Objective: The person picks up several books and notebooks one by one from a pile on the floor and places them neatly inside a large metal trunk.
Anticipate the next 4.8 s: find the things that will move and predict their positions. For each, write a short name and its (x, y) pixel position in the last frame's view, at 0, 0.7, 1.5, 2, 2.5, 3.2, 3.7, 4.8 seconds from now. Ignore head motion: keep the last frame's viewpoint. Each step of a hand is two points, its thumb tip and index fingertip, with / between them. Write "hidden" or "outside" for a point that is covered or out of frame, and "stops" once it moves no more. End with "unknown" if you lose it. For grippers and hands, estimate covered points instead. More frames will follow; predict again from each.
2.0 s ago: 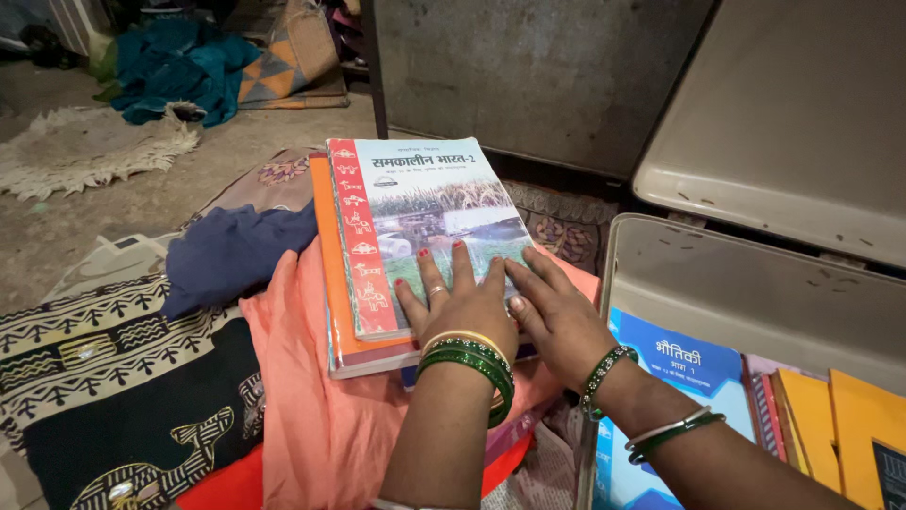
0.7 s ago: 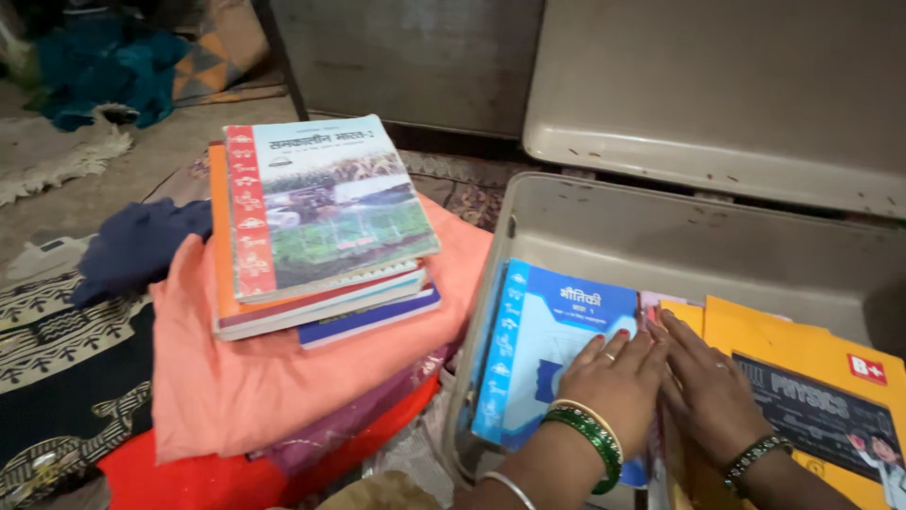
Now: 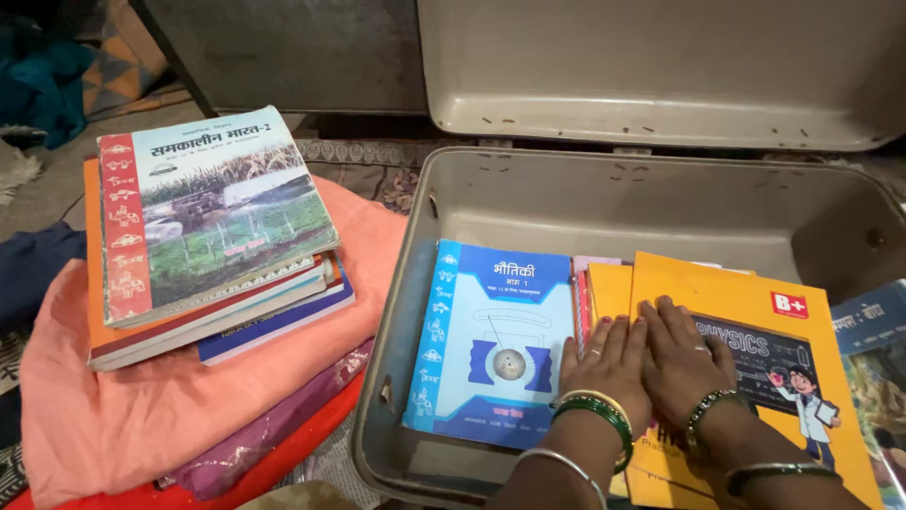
yellow Physics practical notebook: (739, 380) (712, 381) (674, 363) (673, 334) (641, 261) (420, 215) (272, 214) (166, 212)
left hand: (637, 394)/(636, 322) (629, 384)/(626, 329) (604, 356)/(572, 353) (604, 340)/(589, 300) (576, 287)/(550, 244) (351, 262)/(290, 218) (177, 237)/(158, 210) (172, 231)/(155, 212)
right hand: (642, 351)/(645, 305) (756, 348)/(809, 355) (658, 348)/(686, 304) (683, 330)/(700, 293) (733, 316)/(720, 331) (515, 261)/(522, 232) (347, 244)/(373, 223) (250, 235)/(281, 193)

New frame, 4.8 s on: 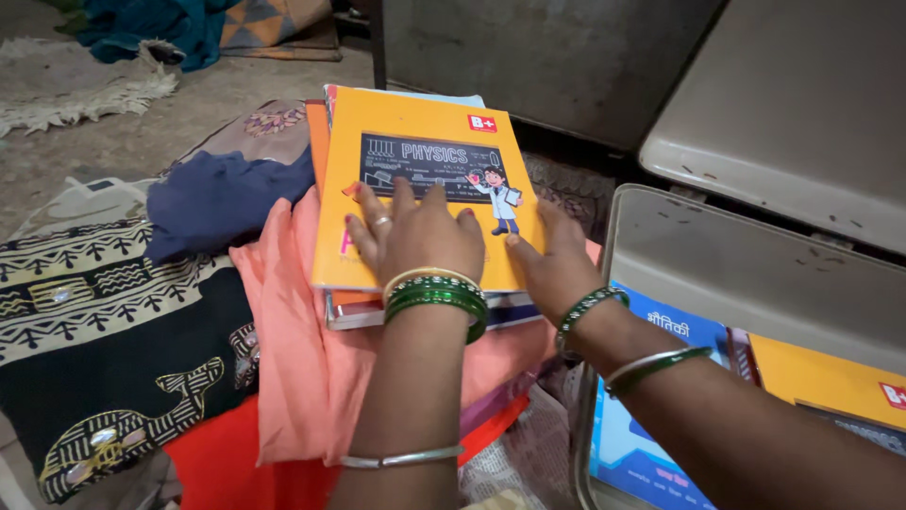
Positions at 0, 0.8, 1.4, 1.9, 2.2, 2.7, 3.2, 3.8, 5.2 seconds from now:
yellow Physics practical notebook: (835, 411) (835, 411) (835, 411) (835, 411) (835, 411) (835, 411) outside (890, 498) (866, 482)
left hand: (465, 216)/(437, 189) (491, 255)/(460, 211) (502, 250)/(481, 207) (618, 308)/(610, 263) (724, 373)/(710, 317) (820, 502)/(803, 422) outside/(840, 469) outside/(837, 462) (829, 501)/(762, 455)
right hand: (509, 236)/(542, 200) (501, 289)/(500, 228) (513, 278)/(502, 221) (595, 321)/(606, 256) (673, 368)/(689, 309) (774, 449)/(776, 395) (862, 456)/(876, 422) outside (875, 457)/outside

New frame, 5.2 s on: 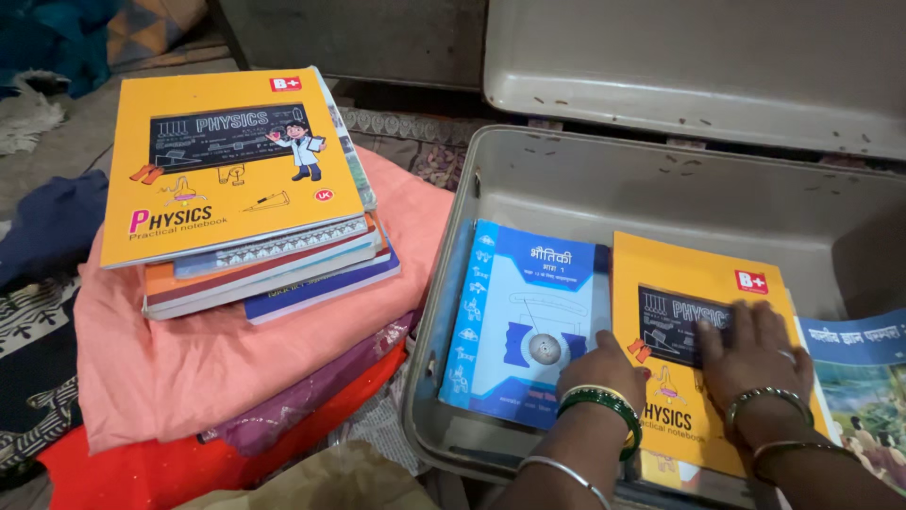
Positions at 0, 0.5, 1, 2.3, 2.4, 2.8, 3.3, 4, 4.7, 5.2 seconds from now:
yellow Physics practical notebook: (708, 354) (733, 318) (566, 170) (222, 164) (219, 163) (205, 160) (205, 157) (229, 164) stops
left hand: (645, 375)/(600, 349) (663, 326)/(647, 303) (492, 211)/(483, 182) (153, 203)/(147, 165) (167, 209)/(155, 175) (217, 221)/(173, 197) (242, 232)/(191, 179) (339, 240)/(331, 199) (509, 325)/(515, 271) (624, 426)/(628, 336)
right hand: (703, 330)/(736, 300) (757, 319)/(780, 326) (653, 297)/(644, 309) (315, 229)/(357, 173) (310, 230)/(348, 172) (296, 232)/(330, 175) (285, 225)/(308, 172) (357, 271)/(351, 203) (527, 320)/(534, 268) (631, 374)/(635, 325)

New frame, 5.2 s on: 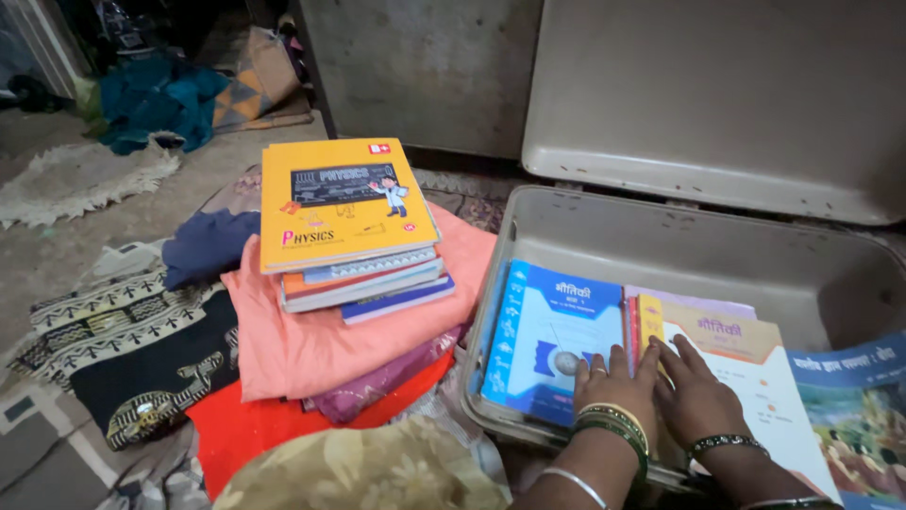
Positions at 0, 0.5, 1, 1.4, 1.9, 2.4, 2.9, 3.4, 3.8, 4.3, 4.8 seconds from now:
white and beige textbook with yellow spine: (736, 397) (736, 397) (736, 397) (736, 397) (715, 398) (735, 393) (788, 333) (810, 266) (803, 257) (737, 187) (563, 172)
left hand: (647, 410)/(650, 341) (697, 405)/(706, 355) (709, 419)/(691, 362) (701, 389)/(677, 340) (672, 368)/(636, 329) (728, 378)/(704, 328) (749, 353)/(734, 287) (802, 287)/(749, 223) (777, 269)/(752, 181) (641, 235)/(616, 184) (464, 250)/(465, 220)
right hand: (654, 379)/(657, 340) (704, 382)/(704, 349) (698, 394)/(708, 353) (706, 373)/(727, 338) (735, 369)/(779, 353) (732, 366)/(764, 349) (763, 280)/(784, 239) (860, 253)/(866, 250) (861, 324)/(812, 339) (787, 261)/(774, 237) (602, 237)/(613, 224)

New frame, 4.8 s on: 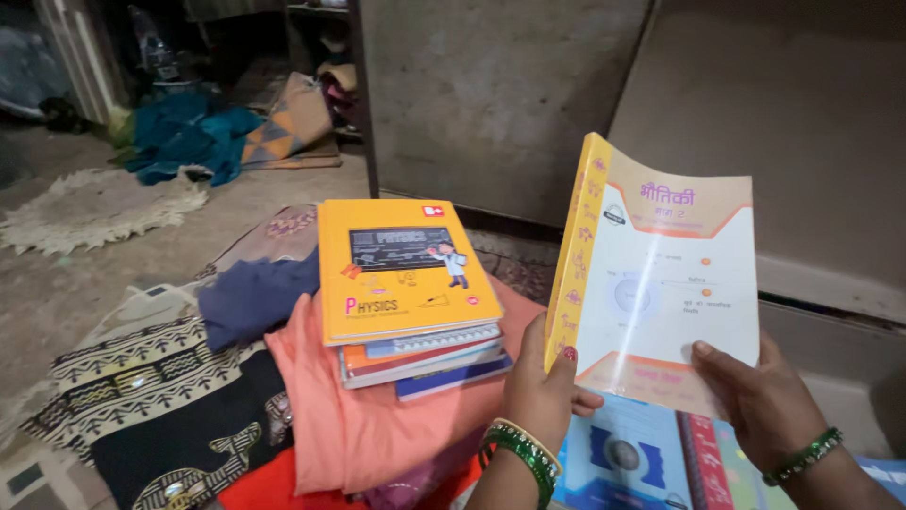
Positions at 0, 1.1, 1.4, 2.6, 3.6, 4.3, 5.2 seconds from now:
white and beige textbook with yellow spine: (658, 276) (492, 279) (483, 276) (421, 275) (380, 269) stops
left hand: (566, 354)/(561, 318) (452, 321)/(432, 292) (477, 320)/(460, 288) (465, 314)/(438, 275) (419, 301)/(399, 271) (425, 307)/(394, 272) (579, 381)/(567, 339)
right hand: (704, 350)/(707, 333) (522, 319)/(531, 306) (520, 316)/(527, 293) (461, 292)/(476, 282) (418, 287)/(435, 250) (421, 289)/(427, 255) (570, 392)/(567, 350)

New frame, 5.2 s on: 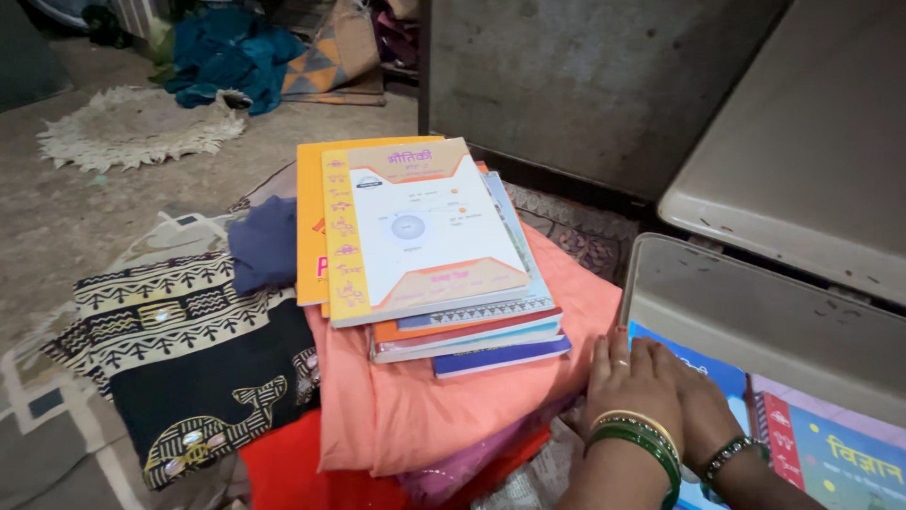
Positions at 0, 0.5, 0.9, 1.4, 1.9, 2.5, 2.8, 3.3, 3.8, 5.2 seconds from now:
blue Hindi physics textbook: (708, 390) (708, 390) (708, 390) (708, 390) (700, 418) (733, 379) (753, 376) (763, 367) (755, 312) (647, 221)
left hand: (665, 391)/(651, 337) (688, 443)/(679, 391) (690, 479)/(669, 411) (696, 460)/(665, 408) (689, 468)/(662, 404) (710, 442)/(695, 362) (707, 415)/(657, 338) (724, 398)/(713, 368) (739, 333)/(712, 293) (570, 277)/(541, 237)
right hand: (643, 397)/(644, 346) (668, 454)/(664, 395) (648, 435)/(654, 397) (637, 370)/(655, 337) (635, 373)/(660, 334) (689, 343)/(701, 344) (734, 340)/(747, 344) (762, 331)/(758, 336) (834, 234)/(808, 253) (629, 316)/(660, 285)

